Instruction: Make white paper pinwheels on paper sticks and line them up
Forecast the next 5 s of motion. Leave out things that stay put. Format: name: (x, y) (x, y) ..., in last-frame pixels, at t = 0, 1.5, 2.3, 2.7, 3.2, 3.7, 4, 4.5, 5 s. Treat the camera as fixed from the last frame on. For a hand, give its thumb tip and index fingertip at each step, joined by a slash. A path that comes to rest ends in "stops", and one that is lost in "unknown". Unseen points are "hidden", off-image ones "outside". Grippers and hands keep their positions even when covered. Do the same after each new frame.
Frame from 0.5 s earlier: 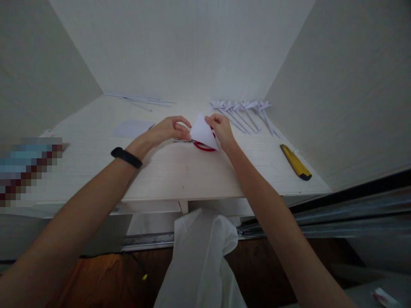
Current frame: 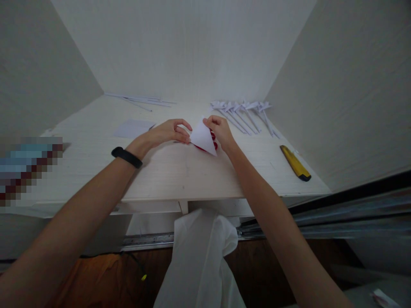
folded white paper triangle: (203, 138) (202, 142) (202, 138) (192, 123) (177, 109) (186, 82) (170, 95) (180, 93) (177, 96)
left hand: (190, 141)/(192, 131) (189, 146)/(193, 138) (189, 143)/(192, 137) (188, 116)/(185, 119) (173, 93)/(174, 97) (185, 114)/(181, 121) (185, 105)/(174, 127) (152, 78)/(145, 104) (194, 114)/(194, 118)
right hand: (202, 116)/(209, 127) (203, 119)/(207, 123) (205, 119)/(205, 120) (205, 114)/(209, 115) (194, 116)/(196, 126) (206, 101)/(201, 110) (196, 108)/(196, 120) (200, 109)/(200, 122) (194, 112)/(196, 124)

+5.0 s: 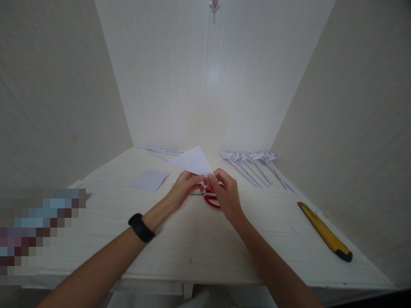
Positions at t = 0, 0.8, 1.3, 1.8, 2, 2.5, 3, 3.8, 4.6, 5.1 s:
folded white paper triangle: (193, 161) (189, 157) (183, 156) (197, 166) (200, 172) (206, 177) (207, 181) (211, 179) (211, 175) (212, 176)
red-handled scissors: (208, 195) (207, 192) (213, 187) (222, 173) (229, 171) (228, 174) (231, 176) (236, 171) stops
left hand: (207, 176)/(207, 178) (207, 177)/(201, 178) (204, 172)/(201, 174) (212, 188)/(212, 183) (213, 196)/(215, 186) (210, 178)/(208, 175) (213, 182)/(211, 178) (213, 186)/(210, 185) (216, 192)/(217, 185) (215, 191)/(215, 192)
right hand: (207, 175)/(208, 185) (212, 195)/(213, 189) (211, 188)/(213, 188) (211, 178)/(215, 177) (215, 174)/(222, 172) (212, 179)/(226, 171) (216, 175)/(230, 171) (220, 172)/(234, 170) (223, 171)/(234, 169) (223, 171)/(234, 169)

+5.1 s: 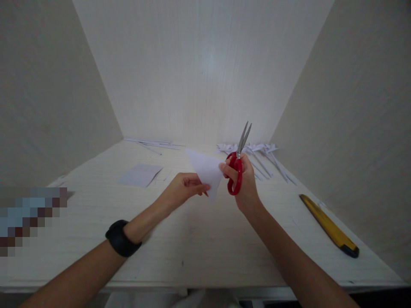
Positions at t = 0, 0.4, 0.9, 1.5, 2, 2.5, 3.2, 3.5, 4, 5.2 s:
folded white paper triangle: (207, 169) (204, 177) (202, 178) (204, 175) (204, 176) (208, 173) (188, 157) (166, 145) (166, 144) (169, 146)
red-handled scissors: (237, 161) (230, 165) (228, 166) (231, 165) (232, 164) (236, 162) (229, 165) (214, 176) (210, 179) (206, 182)
left hand: (211, 186)/(211, 187) (200, 169)/(196, 174) (187, 159)/(187, 161) (211, 197)/(209, 194) (211, 202)/(210, 196) (217, 203)/(216, 197) (192, 161)/(190, 169) (175, 150)/(172, 152) (184, 155)/(174, 152) (192, 161)/(184, 159)
right hand: (220, 164)/(232, 162) (213, 170)/(227, 166) (213, 171)/(226, 165) (215, 169)/(227, 165) (215, 170)/(227, 166) (221, 164)/(231, 162) (221, 159)/(225, 168) (212, 171)/(212, 187) (203, 175)/(209, 190) (197, 178)/(206, 191)

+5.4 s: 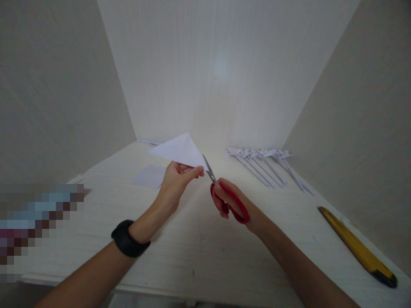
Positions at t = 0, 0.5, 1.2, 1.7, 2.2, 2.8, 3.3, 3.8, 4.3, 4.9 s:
folded white paper triangle: (182, 151) (182, 152) (181, 152) (181, 151) (185, 157) (184, 156) (183, 160) (186, 161) stops
left hand: (205, 166)/(200, 168) (206, 167)/(201, 169) (205, 167)/(202, 170) (203, 165)/(203, 171) (206, 170)/(207, 180) (206, 171)/(206, 180) (204, 168)/(203, 171) stops

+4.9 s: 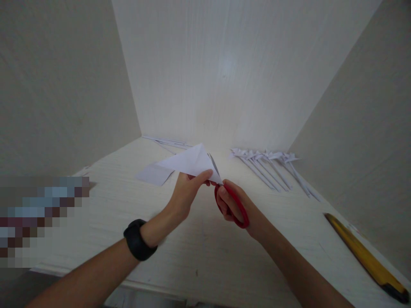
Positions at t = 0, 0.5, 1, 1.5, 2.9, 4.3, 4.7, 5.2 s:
left hand: (214, 171)/(211, 173) (208, 165)/(205, 166) (211, 168)/(209, 169) (212, 168)/(210, 168) (211, 170)/(208, 170) (212, 170)/(208, 169) (212, 170)/(209, 169) (214, 167)/(212, 167)
right hand: (217, 185)/(221, 198) (216, 185)/(221, 200) (216, 184)/(223, 199) (216, 184)/(221, 200) (215, 184)/(220, 202) (214, 186)/(219, 202) (212, 189)/(218, 203) (209, 191)/(221, 198)

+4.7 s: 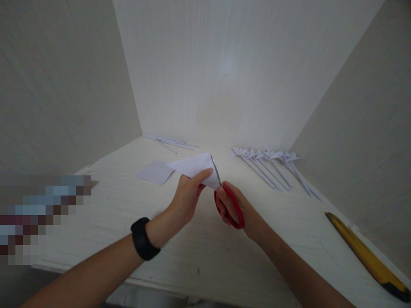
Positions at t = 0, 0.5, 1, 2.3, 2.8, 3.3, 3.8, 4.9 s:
folded white paper triangle: (198, 167) (199, 162) (213, 175) (190, 166) (186, 163) (200, 177) (202, 180) (211, 178)
red-handled scissors: (222, 190) (224, 190) (250, 169) (226, 189) (223, 191) (222, 188) (222, 188) (228, 188)
left hand: (214, 169)/(210, 168) (215, 166)/(214, 166) (226, 179)/(226, 176) (207, 157)/(202, 157) (201, 154)/(197, 152) (214, 167)/(210, 168) (214, 169)/(210, 168) (229, 183)/(225, 176)
right hand: (214, 187)/(220, 201) (211, 189)/(223, 196) (231, 175)/(245, 173) (226, 190)/(224, 196) (221, 195)/(221, 200) (217, 189)/(219, 195) (217, 188)/(217, 196) (228, 187)/(232, 187)

